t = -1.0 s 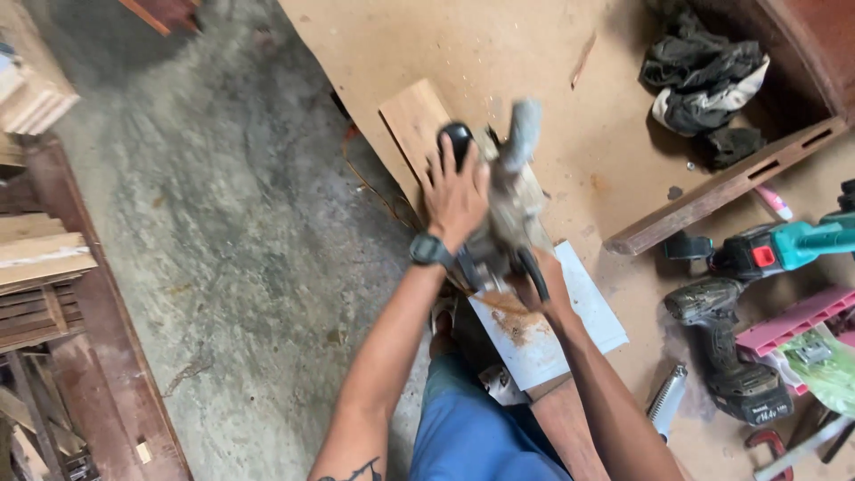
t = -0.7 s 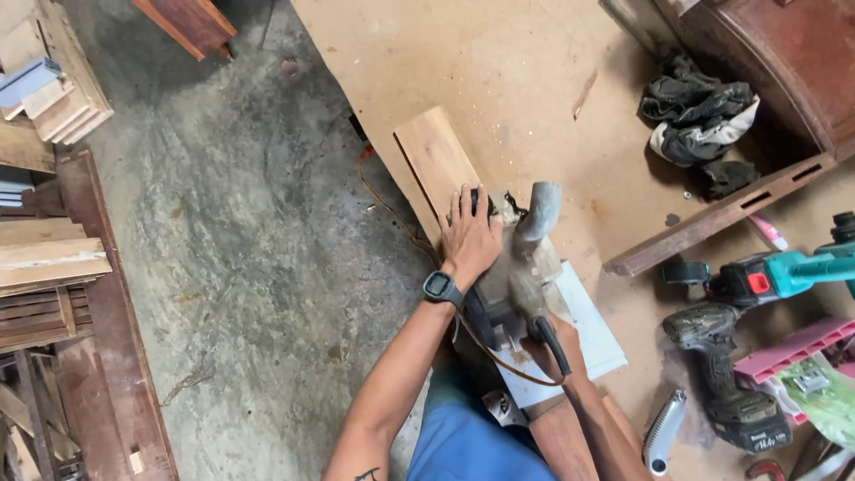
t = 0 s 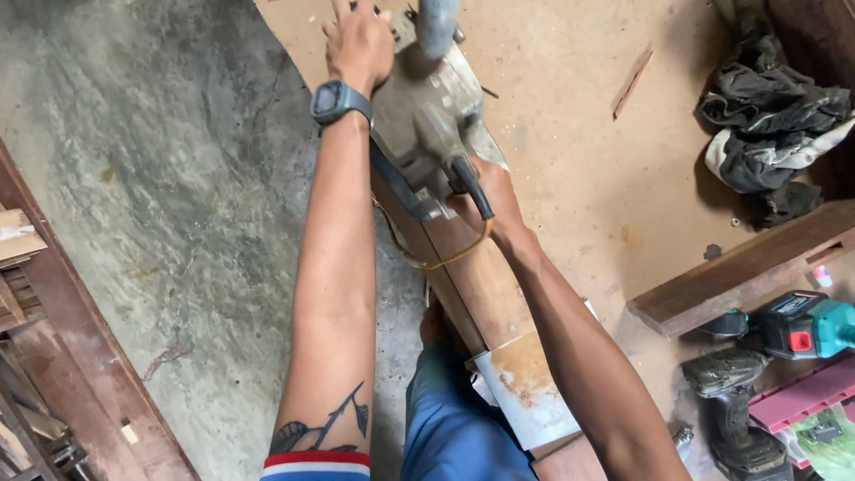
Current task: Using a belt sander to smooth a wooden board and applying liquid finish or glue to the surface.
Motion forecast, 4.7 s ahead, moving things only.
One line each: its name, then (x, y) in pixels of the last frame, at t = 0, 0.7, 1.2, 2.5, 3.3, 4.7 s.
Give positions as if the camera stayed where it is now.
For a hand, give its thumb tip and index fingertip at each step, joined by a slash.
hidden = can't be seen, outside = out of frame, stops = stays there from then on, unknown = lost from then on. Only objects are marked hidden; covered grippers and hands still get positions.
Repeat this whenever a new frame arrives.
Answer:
belt sander: (425, 114) (507, 265) (501, 273) (521, 330) (409, 21) outside
light wooden board: (478, 281) (478, 281) (478, 281) (478, 281) (478, 281) (453, 263)
left hand: (386, 14)/outside (479, 171)/(462, 146) (475, 187)/(455, 161) (503, 248)/(470, 231) outside (377, 129)/(359, 114)
right hand: (454, 205)/(459, 188) (518, 334)/(525, 324) (514, 344)/(523, 339) (535, 402)/(544, 397) (441, 91)/(435, 68) (464, 312)/(499, 307)

